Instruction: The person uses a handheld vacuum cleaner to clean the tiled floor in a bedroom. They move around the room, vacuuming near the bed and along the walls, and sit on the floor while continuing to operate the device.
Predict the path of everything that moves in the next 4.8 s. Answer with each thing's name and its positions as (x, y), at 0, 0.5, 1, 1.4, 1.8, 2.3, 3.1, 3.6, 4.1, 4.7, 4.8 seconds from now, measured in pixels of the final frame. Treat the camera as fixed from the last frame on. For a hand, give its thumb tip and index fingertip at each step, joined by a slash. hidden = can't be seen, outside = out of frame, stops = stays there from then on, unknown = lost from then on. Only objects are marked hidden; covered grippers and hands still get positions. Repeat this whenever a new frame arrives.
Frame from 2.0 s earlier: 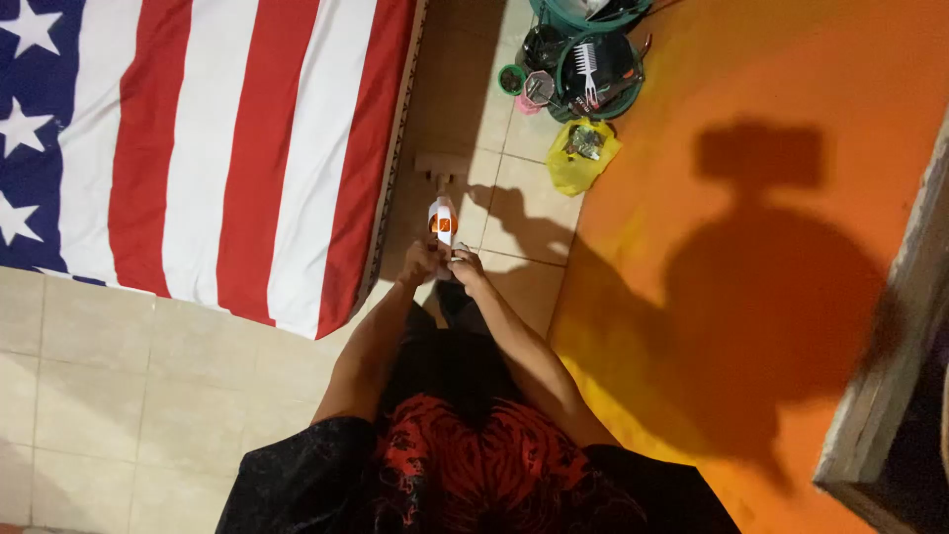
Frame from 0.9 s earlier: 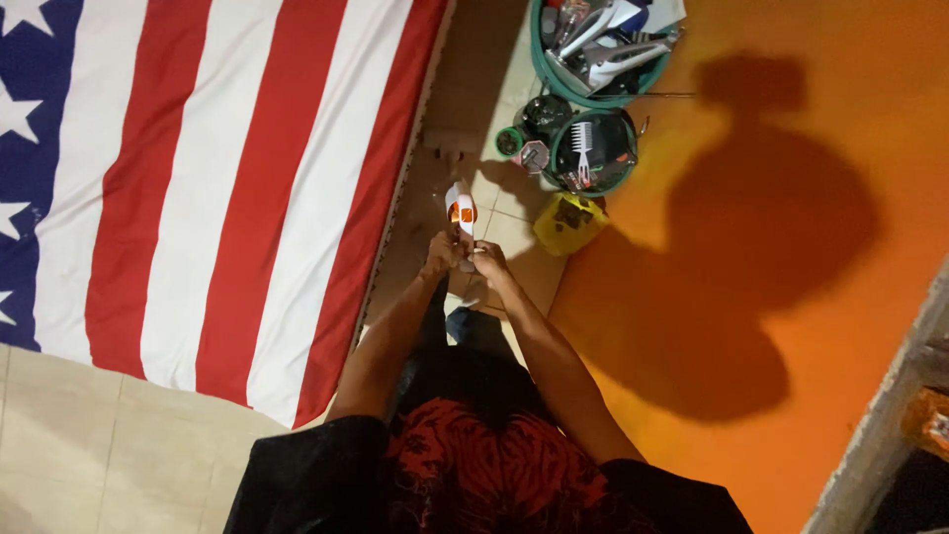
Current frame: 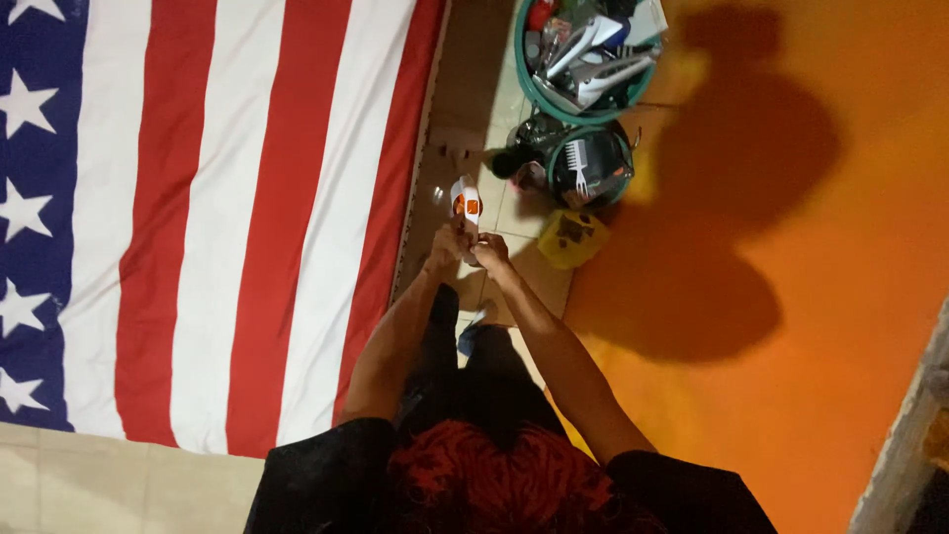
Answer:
white and orange stick vacuum cleaner: (466, 200) (482, 188) (508, 178) (530, 157) (533, 143) (535, 134) (520, 64) (508, 6) (524, 27) outside (528, 11)
left hand: (443, 255)/(465, 239) (485, 230)/(495, 217) (511, 211)/(508, 193) (536, 189)/(531, 170) (549, 174)/(537, 157) (553, 159)/(543, 151) (540, 84)/(527, 72) (520, 23)/(514, 13) (529, 61)/(525, 48) (540, 26)/(531, 31) (534, 45)/(528, 34)
right hand: (468, 252)/(468, 245) (482, 238)/(480, 230) (511, 230)/(504, 219) (537, 204)/(531, 197) (548, 191)/(542, 188) (544, 185)/(544, 174) (539, 120)/(535, 115) (522, 67)/(515, 62) (536, 68)/(531, 72) (534, 53)/(530, 52) (538, 57)/(531, 62)

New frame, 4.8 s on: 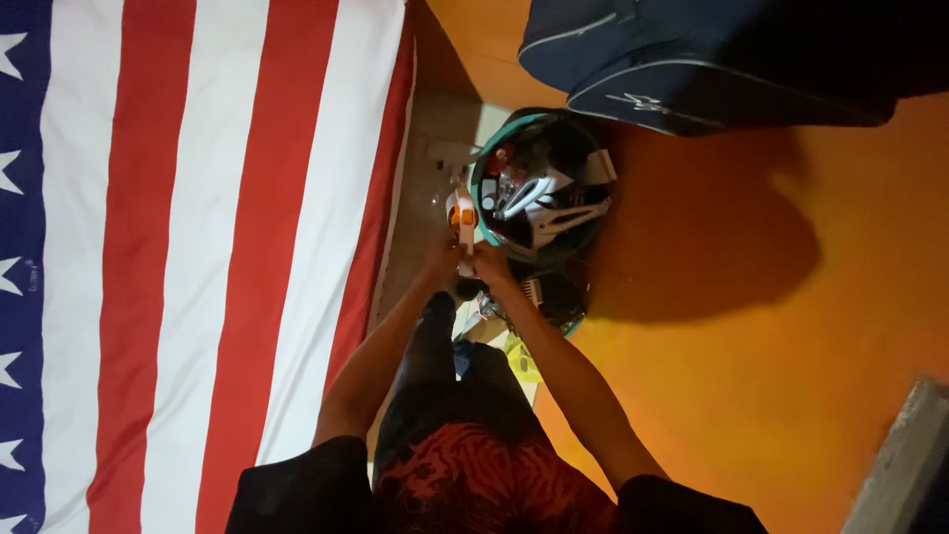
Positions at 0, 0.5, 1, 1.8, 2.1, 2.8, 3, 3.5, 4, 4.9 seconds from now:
white and orange stick vacuum cleaner: (461, 209) (464, 181) (456, 198) (455, 185) (451, 210) (443, 197) (436, 183) (434, 168) (438, 167) (454, 168)
left hand: (466, 244)/(462, 229) (470, 216)/(468, 196) (465, 233)/(458, 229) (460, 223)/(460, 222) (463, 244)/(451, 222) (452, 230)/(452, 227) (450, 211)/(448, 217) (447, 201)/(445, 194) (447, 198)/(444, 194) (456, 203)/(453, 195)
right hand: (472, 251)/(466, 250) (468, 228)/(467, 218) (466, 247)/(464, 238) (461, 232)/(467, 223) (463, 254)/(465, 244) (451, 238)/(455, 231) (447, 221)/(450, 217) (441, 206)/(447, 206) (451, 211)/(450, 203) (462, 216)/(458, 204)

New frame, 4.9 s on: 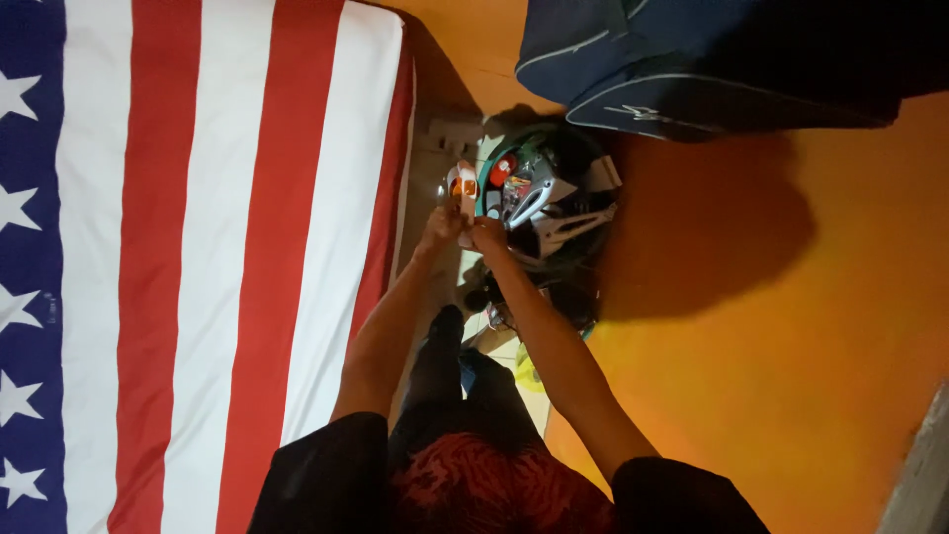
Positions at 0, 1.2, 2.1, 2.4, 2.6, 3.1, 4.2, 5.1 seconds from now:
white and orange stick vacuum cleaner: (463, 181) (480, 209) (479, 320) (469, 353) (467, 376) (441, 448) outside outside
left hand: (467, 215)/(463, 208) (493, 245)/(490, 230) (501, 343)/(493, 333) (499, 372)/(488, 355) (496, 396)/(485, 378) (471, 474)/(463, 454) outside outside
right hand: (473, 228)/(468, 216) (489, 252)/(492, 248) (505, 350)/(506, 334) (500, 391)/(499, 378) (495, 416)/(496, 400) (470, 483)/(472, 456) outside outside

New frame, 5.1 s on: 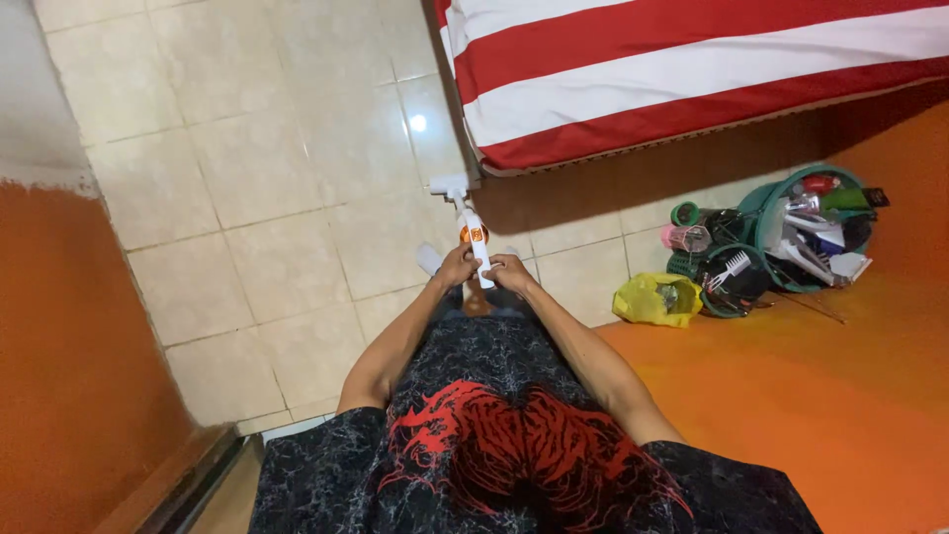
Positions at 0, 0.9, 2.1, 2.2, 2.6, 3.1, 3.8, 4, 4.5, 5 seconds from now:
white and orange stick vacuum cleaner: (472, 228) (458, 172) (418, 56) (414, 47) (404, 15) outside outside outside outside outside
left hand: (486, 258)/(482, 242) (474, 204)/(468, 189) (439, 87)/(425, 79) (435, 77)/(420, 69) (421, 48)/(408, 39) outside outside outside outside outside
right hand: (481, 273)/(481, 265) (465, 215)/(467, 204) (432, 101)/(434, 96) (428, 93)/(430, 88) (412, 57)/(422, 53) outside outside outside outside outside

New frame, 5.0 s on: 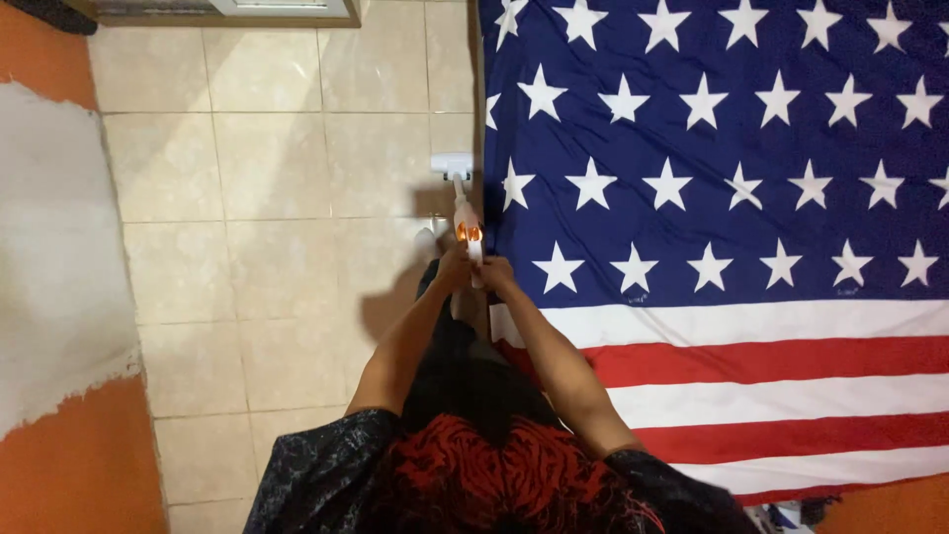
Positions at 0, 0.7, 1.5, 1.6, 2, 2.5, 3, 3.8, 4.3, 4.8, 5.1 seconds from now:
white and orange stick vacuum cleaner: (467, 224) (460, 153) (470, 71) (469, 66) (457, 8) outside outside outside outside outside outside
left hand: (478, 248)/(474, 233) (468, 184)/(461, 171) (477, 98)/(465, 96) (485, 100)/(471, 87) (472, 32)/(462, 26) outside outside outside outside outside outside
right hand: (473, 266)/(475, 264) (465, 190)/(469, 191) (479, 108)/(481, 109) (478, 99)/(481, 100) (471, 45)/(471, 46) outside outside outside outside outside outside

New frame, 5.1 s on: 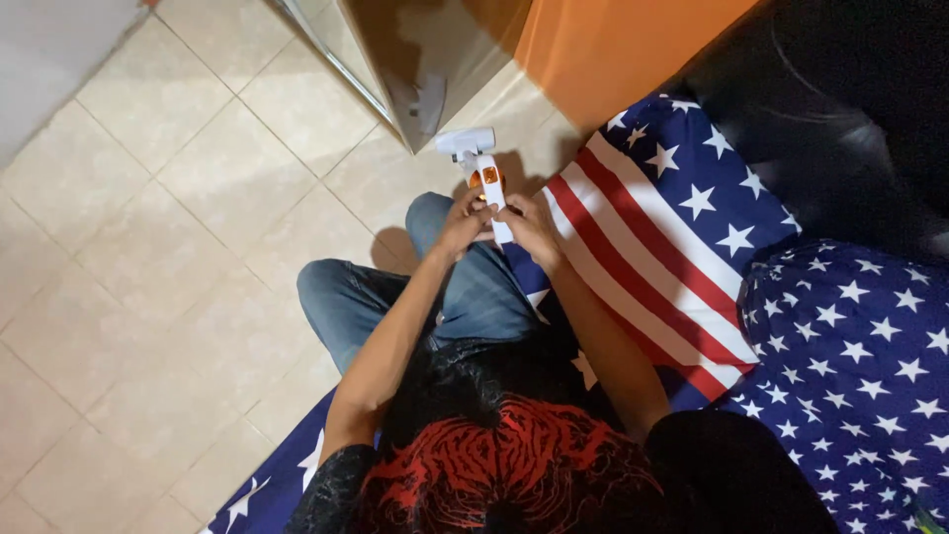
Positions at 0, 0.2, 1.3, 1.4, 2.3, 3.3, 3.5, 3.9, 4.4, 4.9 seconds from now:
white and orange stick vacuum cleaner: (486, 178) (503, 179) (523, 140) (520, 139) (547, 131) (568, 111) (569, 106) (595, 105) (585, 98) (589, 96)
left hand: (500, 206)/(491, 190) (527, 203)/(516, 193) (558, 163)/(545, 158) (555, 162)/(542, 157) (574, 150)/(560, 144) (601, 126)/(585, 121) (603, 120)/(587, 116) (628, 116)/(613, 112) (610, 115)/(597, 109) (613, 117)/(602, 109)
right hand: (494, 212)/(500, 210) (522, 213)/(524, 207) (553, 167)/(561, 169) (551, 167)/(557, 168) (569, 156)/(580, 161) (591, 132)/(595, 137) (596, 129)/(597, 134) (619, 127)/(619, 128) (606, 127)/(604, 128) (613, 123)/(612, 128)

